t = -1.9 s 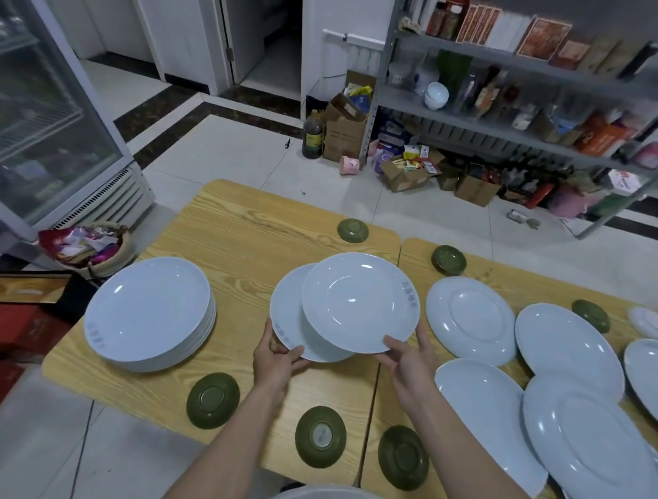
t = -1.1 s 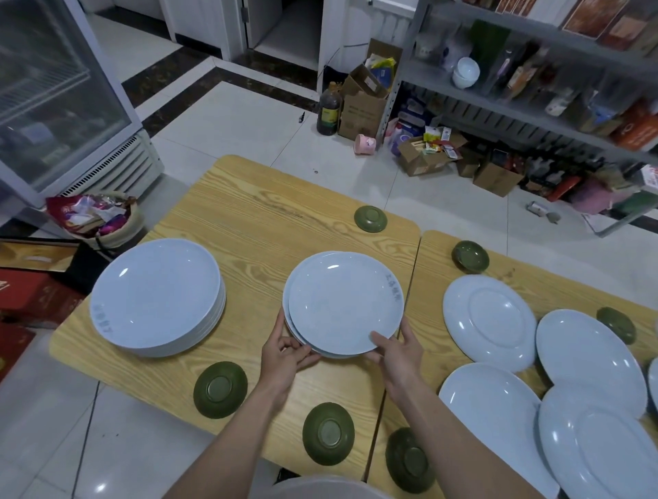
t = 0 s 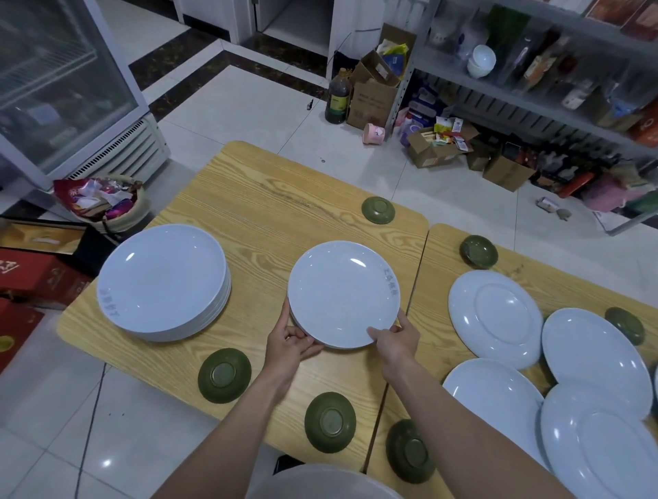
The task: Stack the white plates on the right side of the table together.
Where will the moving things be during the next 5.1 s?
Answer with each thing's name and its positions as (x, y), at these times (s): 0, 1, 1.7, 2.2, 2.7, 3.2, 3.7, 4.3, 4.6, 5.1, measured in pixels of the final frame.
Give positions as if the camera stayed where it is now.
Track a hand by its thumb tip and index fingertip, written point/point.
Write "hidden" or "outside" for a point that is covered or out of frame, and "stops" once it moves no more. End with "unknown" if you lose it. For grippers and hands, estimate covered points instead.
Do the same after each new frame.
white plate with grey lettering: (343, 293) (385, 336) hidden hidden hidden hidden hidden hidden hidden hidden
left hand: (315, 338)/(289, 297) (534, 384)/(532, 335) outside outside outside outside outside outside outside outside
right hand: (368, 330)/(392, 305) (576, 417)/(588, 363) outside outside outside outside outside outside outside outside

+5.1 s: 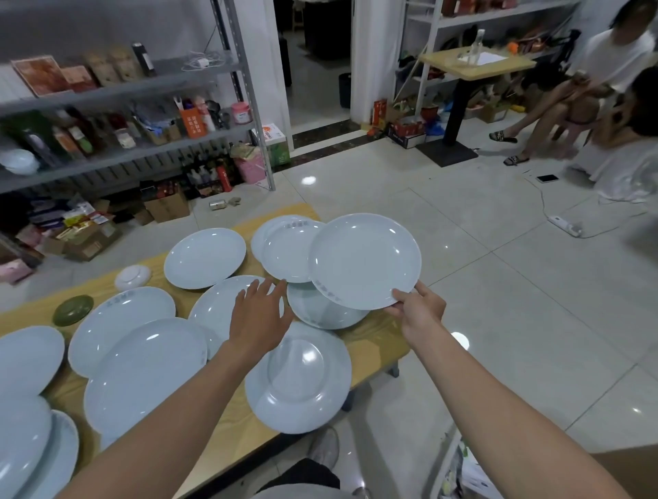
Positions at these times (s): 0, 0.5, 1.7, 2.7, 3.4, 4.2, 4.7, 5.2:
white plate with grey lettering: (365, 261) (372, 234) (369, 235) (322, 227) (128, 299) outside outside outside
white plate with grey lettering: (294, 251) (294, 251) (297, 249) (250, 261) (56, 372) outside outside outside
left hand: (290, 305)/(282, 278) (287, 292)/(279, 271) (294, 277)/(270, 259) (246, 304)/(206, 278) (59, 432)/outside outside outside outside
right hand: (389, 294)/(406, 280) (393, 263)/(423, 243) (383, 257)/(412, 244) (351, 263)/(381, 239) (170, 359)/(216, 298) outside outside outside

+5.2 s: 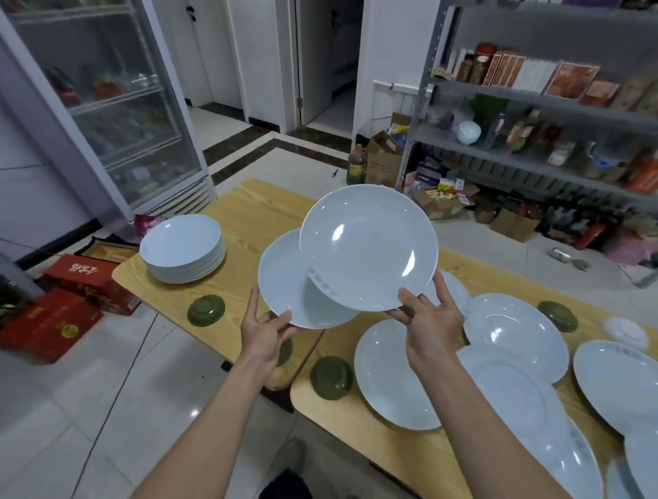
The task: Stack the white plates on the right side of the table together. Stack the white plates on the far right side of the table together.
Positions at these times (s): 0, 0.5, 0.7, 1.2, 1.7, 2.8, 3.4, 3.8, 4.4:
white plate with grey lettering: (368, 247) (355, 242) (351, 245) (346, 244) (328, 255) (309, 268) (308, 270) (307, 269) (306, 264)
white plate with grey lettering: (301, 282) (288, 265) (289, 264) (289, 260) (287, 263) (296, 266) hidden hidden hidden
left hand: (292, 314)/(258, 286) (271, 290)/(252, 266) (272, 288)/(255, 264) (273, 278)/(258, 258) (270, 276)/(262, 253) (266, 277)/(259, 261) (264, 276)/(261, 260) (262, 275)/(259, 259) (314, 264)/(320, 249)
right hand: (397, 288)/(430, 267) (356, 270)/(393, 262) (348, 269)/(386, 262) (345, 263)/(379, 257) (328, 268)/(360, 263) (316, 280)/(342, 271) (315, 282)/(340, 275) (314, 282)/(340, 274) (332, 272)/(351, 260)

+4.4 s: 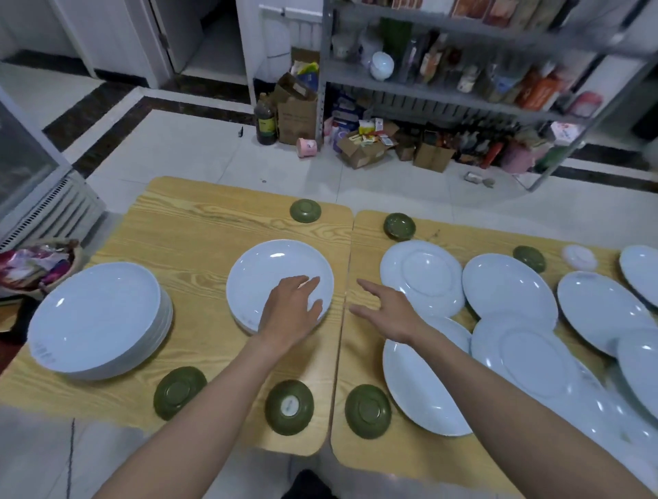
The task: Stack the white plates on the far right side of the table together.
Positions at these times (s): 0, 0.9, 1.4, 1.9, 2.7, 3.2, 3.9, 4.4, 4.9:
white plate with grey lettering: (642, 370) (642, 370) (642, 370) (642, 370) (642, 370) (646, 381) outside outside outside
left hand: (318, 297)/(316, 273) outside outside outside outside outside/(643, 395) outside outside outside
right hand: (350, 305)/(359, 277) outside outside outside outside outside outside outside outside

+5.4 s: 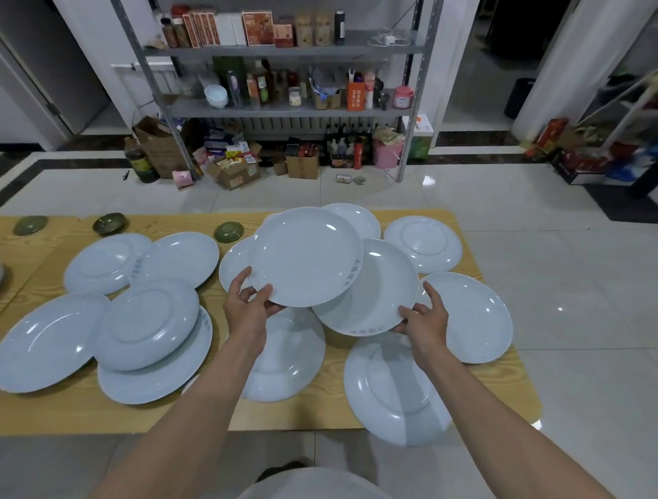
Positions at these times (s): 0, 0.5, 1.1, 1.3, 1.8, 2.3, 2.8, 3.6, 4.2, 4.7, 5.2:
white plate with grey lettering: (306, 256) (264, 270) (61, 329) outside outside outside outside outside outside outside outside
white plate with grey lettering: (368, 289) (310, 317) (158, 359) (102, 369) (7, 345) outside outside outside outside outside hidden
left hand: (273, 288)/(254, 268) (227, 317)/(195, 296) outside outside outside outside outside outside outside outside outside
right hand: (398, 311)/(421, 282) (339, 339)/(360, 303) (159, 397)/(200, 343) (90, 409)/(138, 350) outside/(42, 314) outside/(8, 268) outside outside outside outside outside

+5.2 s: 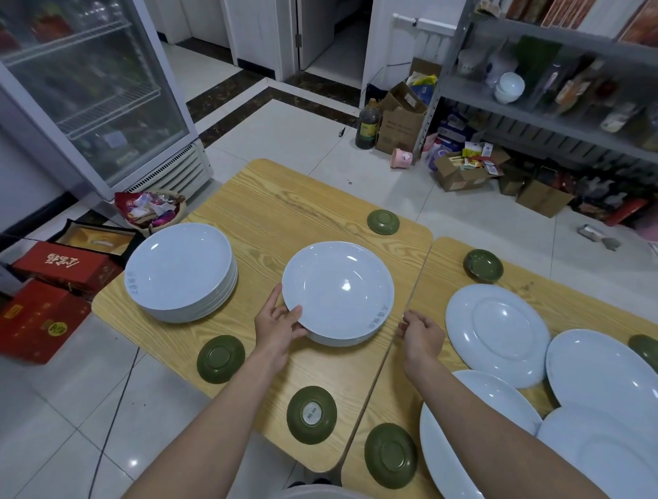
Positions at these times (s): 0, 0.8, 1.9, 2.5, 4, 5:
left hand: (304, 310)/(281, 286) (304, 308)/(286, 289) (383, 330)/(379, 296) outside outside outside
right hand: (408, 314)/(408, 312) (405, 324)/(407, 319) (432, 363)/(439, 322) outside outside outside

